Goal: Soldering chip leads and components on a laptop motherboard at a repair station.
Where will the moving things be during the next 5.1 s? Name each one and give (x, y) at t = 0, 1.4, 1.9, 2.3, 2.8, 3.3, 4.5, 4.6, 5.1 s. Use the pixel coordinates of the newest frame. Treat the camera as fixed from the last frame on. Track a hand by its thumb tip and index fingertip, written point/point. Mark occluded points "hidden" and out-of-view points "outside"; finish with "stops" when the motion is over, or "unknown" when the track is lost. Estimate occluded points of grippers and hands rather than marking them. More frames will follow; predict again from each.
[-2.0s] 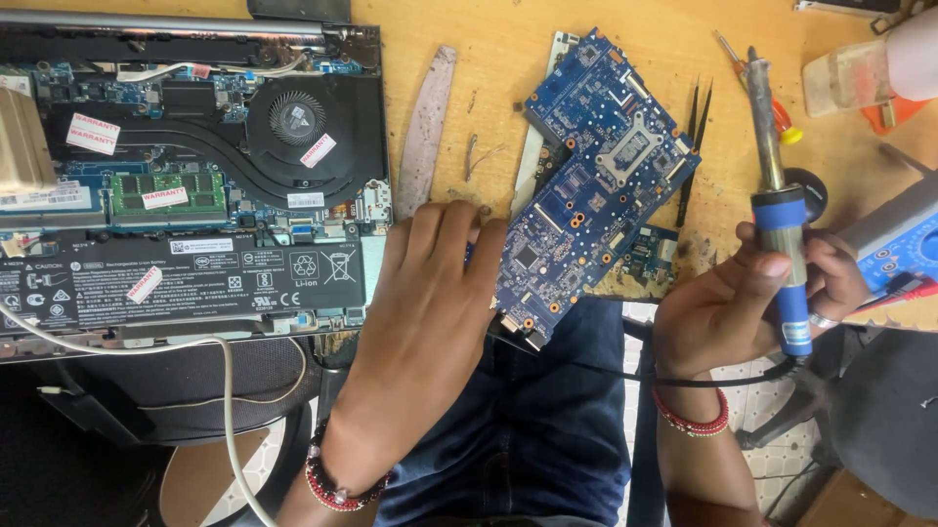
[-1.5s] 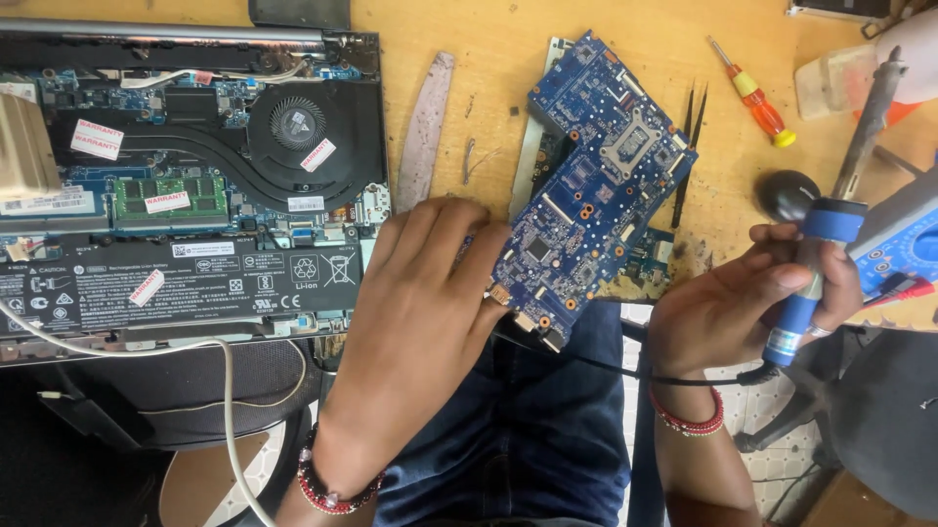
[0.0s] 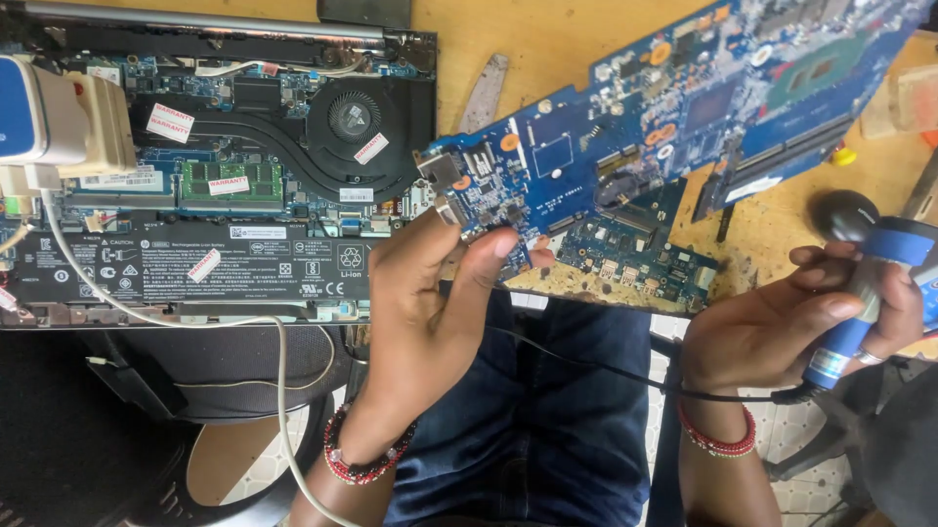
blue laptop motherboard: (696, 117) (640, 124) (641, 133) stops
blue-handled soldering iron: (894, 246) (707, 297) (700, 290) stops
left hand: (504, 229)/(449, 293) (524, 232)/(482, 287) (535, 237)/(502, 289) (535, 238)/(510, 287) (536, 238)/(494, 294) (539, 238)/(499, 292) (537, 240)/(481, 289) (535, 239)/(475, 287) (535, 239)/(472, 290)
right hand: (849, 306)/(883, 282) (734, 353)/(748, 316) (728, 351)/(743, 313) stops

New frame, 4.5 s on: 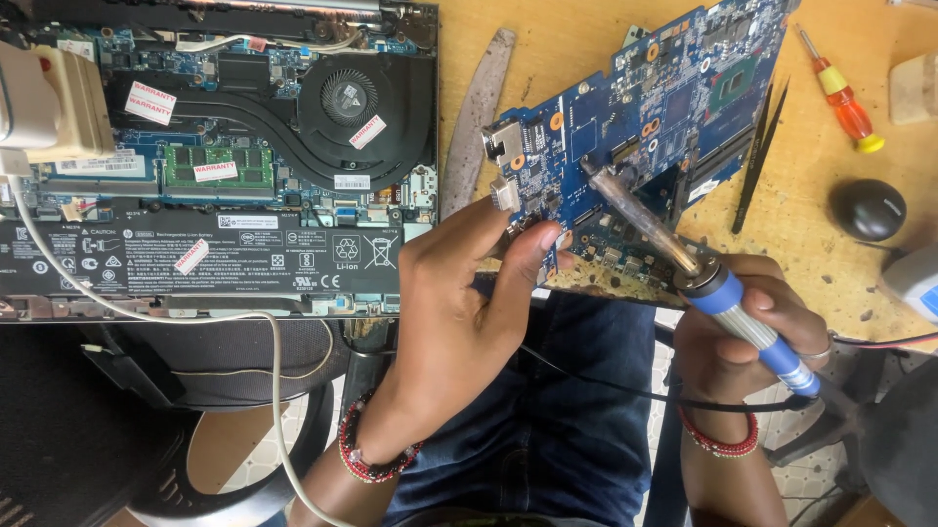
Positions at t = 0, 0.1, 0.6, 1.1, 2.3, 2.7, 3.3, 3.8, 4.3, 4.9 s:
left hand: (547, 231)/(487, 283) (545, 229)/(480, 281) (545, 229)/(477, 284) (547, 228)/(487, 280) (546, 226)/(488, 281) (547, 230)/(513, 281) (548, 227)/(536, 277) (548, 230)/(522, 279) (548, 228)/(502, 285) (548, 227)/(524, 279)

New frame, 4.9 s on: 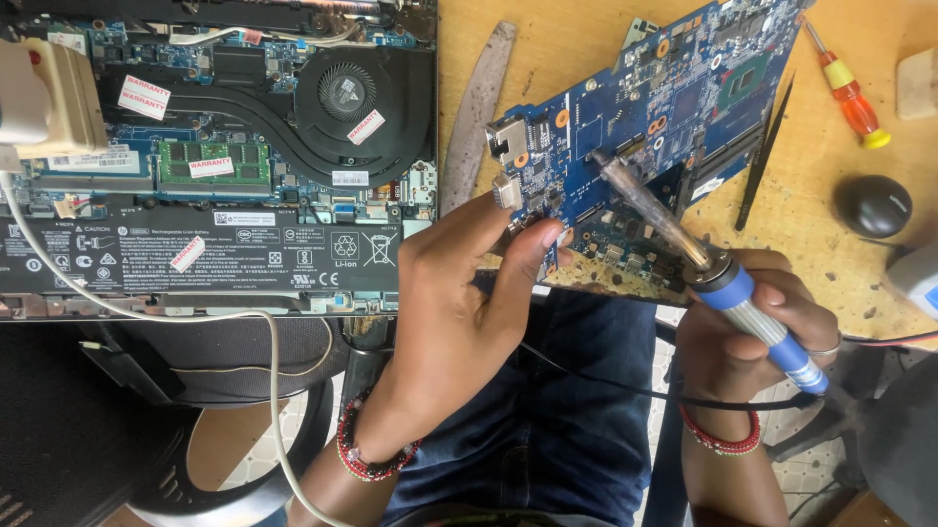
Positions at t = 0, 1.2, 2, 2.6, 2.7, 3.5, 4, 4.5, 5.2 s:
blue laptop motherboard: (671, 113) (709, 99) (751, 88) (730, 63) (720, 59) (698, 47) (704, 53) (696, 53) (697, 47)
blue-handled soldering iron: (721, 284) (914, 251) (921, 255) (912, 253) (914, 251) (906, 251) (908, 253) (904, 251) (901, 250)
left hand: (551, 225)/(526, 278) (512, 220)/(459, 281) (505, 224)/(508, 264) (482, 222)/(438, 282) (481, 222)/(428, 285) (482, 217)/(439, 283) (483, 221)/(432, 286) (476, 217)/(483, 258) (476, 216)/(432, 277)
right hand: (746, 345)/(763, 303) (836, 311)/(904, 302) (839, 302)/(891, 301) (834, 304)/(888, 297) (835, 307)/(893, 297) (836, 311)/(894, 296) (840, 311)/(897, 294) (832, 310)/(890, 295) (829, 312)/(885, 290)

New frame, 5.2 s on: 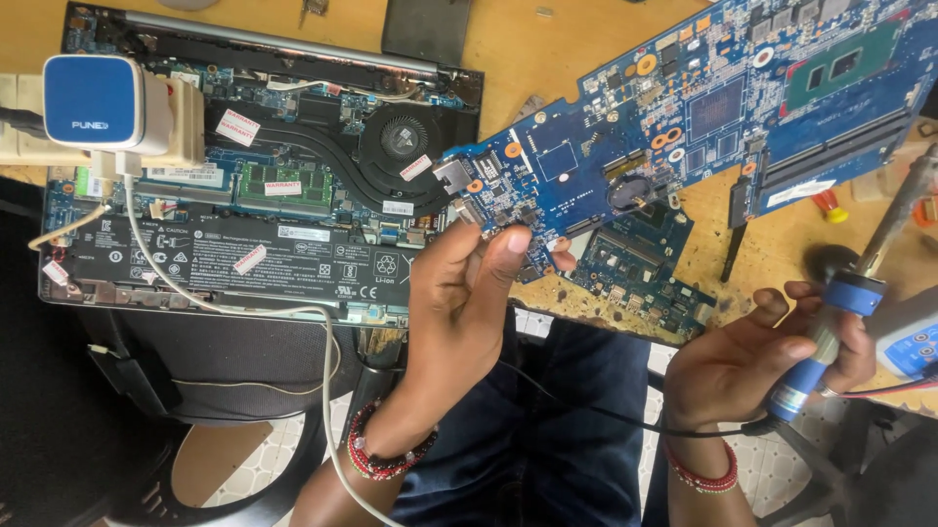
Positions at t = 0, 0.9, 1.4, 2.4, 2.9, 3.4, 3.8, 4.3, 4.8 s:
blue laptop motherboard: (695, 126) (686, 113) (679, 108) (677, 107) (676, 107) (674, 106) (680, 112) (687, 144) (670, 167)
blue-handled soldering iron: (853, 294) (850, 290) (850, 290) (847, 289) (846, 290) (846, 290) (845, 291) (754, 318) (694, 326)
left hand: (521, 235)/(479, 282) (504, 231)/(456, 286) (500, 227)/(454, 281) (502, 229)/(451, 283) (501, 228)/(453, 283) (503, 227)/(451, 281) (507, 230)/(464, 286) (533, 234)/(497, 284) (549, 241)/(496, 287)
right hand: (799, 343)/(843, 327) (802, 341)/(840, 327) (800, 342)/(840, 328) (799, 342)/(839, 328) (800, 343)/(840, 330) (797, 340)/(840, 328) (798, 343)/(839, 329) (750, 386)/(778, 356) (712, 386)/(727, 347)

